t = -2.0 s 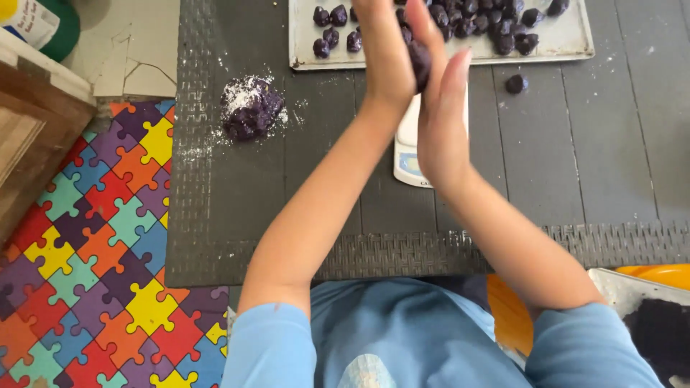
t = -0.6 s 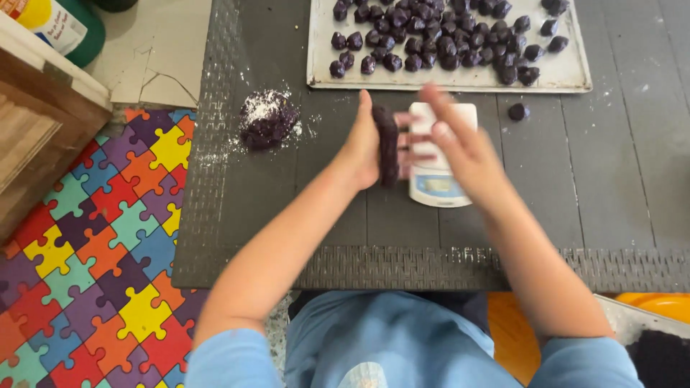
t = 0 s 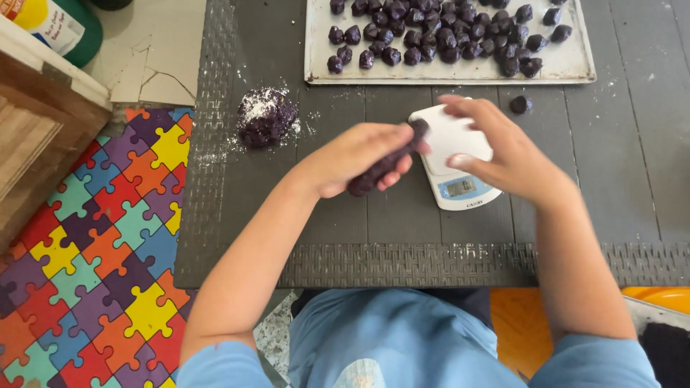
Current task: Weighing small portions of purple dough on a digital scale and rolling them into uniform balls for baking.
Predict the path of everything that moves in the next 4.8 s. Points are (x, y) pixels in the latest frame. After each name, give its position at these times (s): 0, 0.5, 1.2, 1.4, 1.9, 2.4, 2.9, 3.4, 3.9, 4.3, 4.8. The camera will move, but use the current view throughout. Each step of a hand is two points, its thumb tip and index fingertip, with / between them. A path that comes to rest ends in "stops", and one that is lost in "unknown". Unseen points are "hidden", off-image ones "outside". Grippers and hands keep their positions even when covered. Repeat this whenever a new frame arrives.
purple dough log: (387, 160) (368, 139) (468, 60) (430, 89) (407, 160) (389, 164) (419, 148) (426, 173) (450, 172) (425, 135) (358, 116)
white digital scale: (455, 157) (418, 139) (419, 135) (417, 139) (417, 136) (418, 136) (419, 144) stops
left hand: (404, 125)/(420, 152) (360, 104)/(393, 117) (411, 187)/(380, 108) (402, 198)/(372, 128) (405, 200)/(359, 104) (404, 200)/(363, 106) (403, 209)/(384, 110) (408, 203)/(409, 143) (405, 198)/(404, 142) (409, 144)/(419, 106) (356, 104)/(381, 98)
right hand: (439, 170)/(446, 107) (432, 170)/(456, 104) (463, 57)/(461, 66) (426, 98)/(425, 76) (406, 159)/(399, 141) (405, 180)/(389, 155) (425, 160)/(409, 143) (442, 186)/(422, 170) (466, 186)/(443, 163) (456, 152)/(443, 114) (414, 117)/(410, 94)

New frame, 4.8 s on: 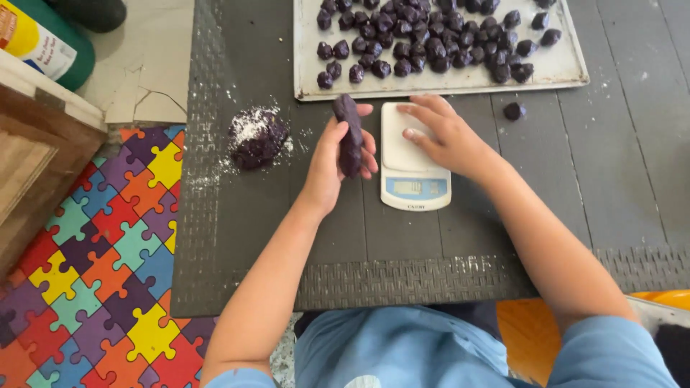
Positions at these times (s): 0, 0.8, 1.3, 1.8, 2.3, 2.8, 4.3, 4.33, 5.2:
purple dough log: (349, 135) (389, 182) (322, 137) (357, 160) (385, 168) (378, 170) (384, 162) (388, 161) (321, 113)
small purple dough ball: hidden (441, 155) (428, 133) (427, 144) (410, 164) (469, 130) hidden hidden hidden
left hand: (346, 123)/(372, 114) (401, 171)/(406, 187) (299, 104)/(320, 93) (348, 118)/(377, 139) (396, 165)/(402, 117) (375, 145)/(396, 121) (376, 139)/(405, 139) (381, 142)/(403, 134) (308, 109)/(336, 89)
right hand: (407, 132)/(401, 108) (445, 158)/(438, 148) (508, 85)/(496, 85) (433, 152)/(422, 139) (412, 173)/(405, 158) (448, 140)/(450, 124) unknown

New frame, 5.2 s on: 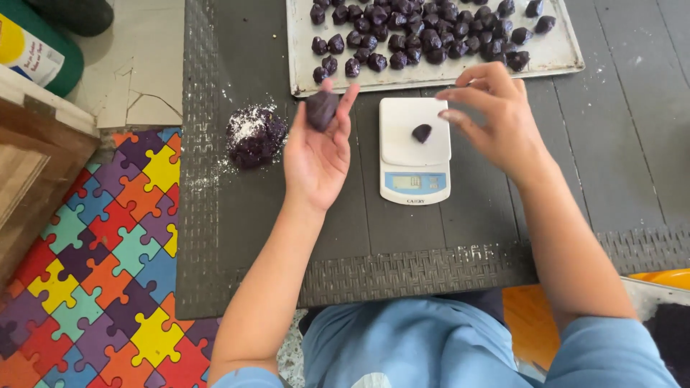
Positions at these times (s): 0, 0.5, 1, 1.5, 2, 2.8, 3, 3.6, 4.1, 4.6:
purple dough log: (320, 110) (376, 165) (343, 132) (311, 153) (338, 161) (383, 160) (393, 165) (366, 151) (315, 151) (352, 145)
small purple dough ball: (422, 133) (388, 156) (421, 125) stops
left hand: (307, 106)/(335, 85) (366, 138)/(367, 98) (322, 111)/(343, 98) (303, 102)/(311, 143) (341, 110)/(339, 151) (399, 148)/(400, 115) (389, 147)/(398, 110) (363, 131)/(390, 118) (304, 103)/(315, 148) (370, 127)/(375, 136)
right hand: (442, 113)/(447, 101) (383, 168)/(378, 157) (446, 108)/(451, 95) (463, 109)/(459, 73) (495, 114)/(492, 148) (424, 143)/(419, 139) (406, 161)/(401, 146) (449, 119)/(454, 108) (494, 72)/(482, 79) (417, 139)/(419, 121)

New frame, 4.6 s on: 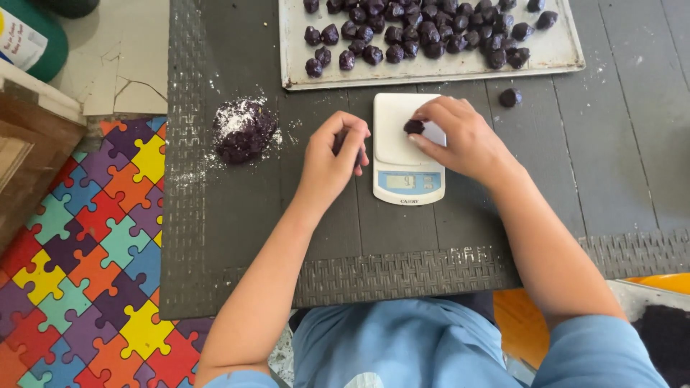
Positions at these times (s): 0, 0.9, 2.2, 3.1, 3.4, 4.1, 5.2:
purple dough log: (344, 143) (378, 150) (302, 139) (380, 164) (345, 121) (327, 151) (362, 154)
small purple dough ball: hidden hidden (415, 135) (425, 155) (442, 110) (420, 127) (419, 119)
left hand: (363, 125)/(368, 134) (375, 142)/(370, 120) (272, 91)/(307, 126) (395, 156)/(402, 124) (324, 106)/(353, 89) (317, 103)/(328, 159) (360, 125)/(380, 125)
right hand: (412, 138)/(414, 119) (517, 15)/outside (440, 114)/(443, 115) (415, 156)/(416, 147) (445, 123)/(436, 79) (409, 140)/(414, 122) (428, 135)/(423, 132)

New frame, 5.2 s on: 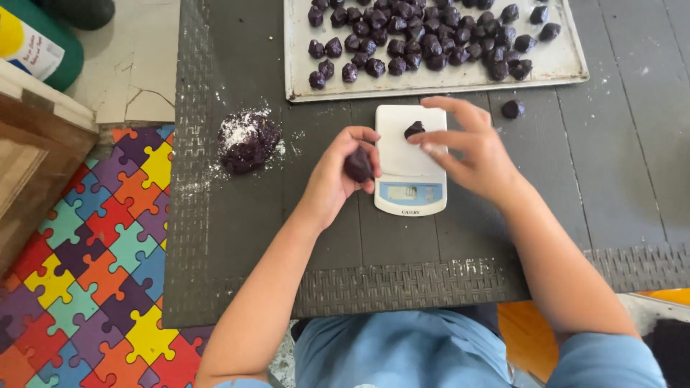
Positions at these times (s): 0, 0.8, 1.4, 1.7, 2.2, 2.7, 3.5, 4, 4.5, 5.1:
purple dough log: (359, 165) (331, 133) (301, 145) (306, 149) (363, 150) (394, 182) (314, 157) (373, 148) (377, 153) (356, 136)
small purple dough ball: (414, 130) (414, 130) (415, 133) (439, 146) outside hidden hidden hidden hidden hidden
small purple dough ball: hidden hidden hidden hidden hidden (430, 151) (428, 131) (444, 144) hidden hidden
left hand: (357, 137)/(377, 136) (317, 123)/(338, 108) (279, 110)/(305, 131) (296, 109)/(309, 142) (351, 130)/(370, 117) (393, 163)/(391, 108) (303, 113)/(316, 168) (363, 138)/(387, 129) (377, 150)/(380, 109) (351, 133)/(364, 100)
right hand: (424, 147)/(420, 143) (439, 123)/(446, 116) (406, 142)/(419, 121) (422, 150)/(423, 144) (476, 66)/outside (428, 157)/(425, 143) (455, 136)/(444, 102) (447, 157)/(438, 144) (452, 105)/(465, 48) (475, 133)/(473, 112)

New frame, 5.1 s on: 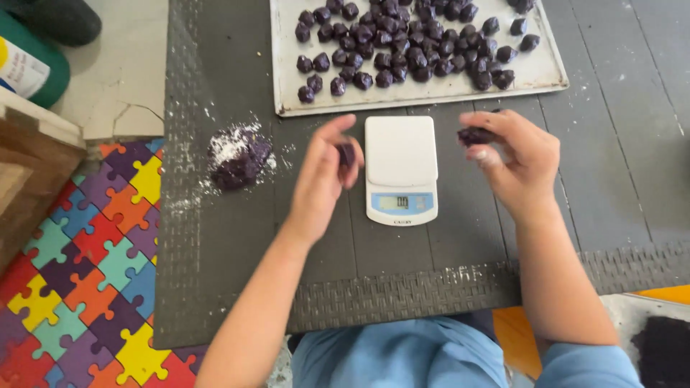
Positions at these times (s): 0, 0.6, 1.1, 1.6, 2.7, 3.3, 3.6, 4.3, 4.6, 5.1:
purple dough log: (345, 155) (299, 164) (340, 176) (381, 188) (304, 165) (344, 150) (352, 149) (413, 151) (413, 151) (406, 160)
small purple dough ball: (474, 136) (410, 178) (409, 175) (401, 188) (407, 144) (663, 53) outside hidden hidden hidden
left hand: (340, 153)/(352, 120) (287, 129)/(312, 164) (381, 177)/(384, 180) (385, 183)/(398, 141) (291, 134)/(304, 180) (329, 144)/(357, 140) (339, 149)/(361, 126) (306, 145)/(318, 105) (261, 125)/(265, 105) (249, 143)/(250, 133)
right hand: (460, 150)/(458, 129) (421, 184)/(409, 157) (403, 185)/(394, 167) (389, 193)/(389, 182) (456, 123)/(447, 109) outside/(624, 58) (478, 42)/outside (437, 141)/(428, 104) (451, 117)/(443, 104) (410, 162)/(402, 161)

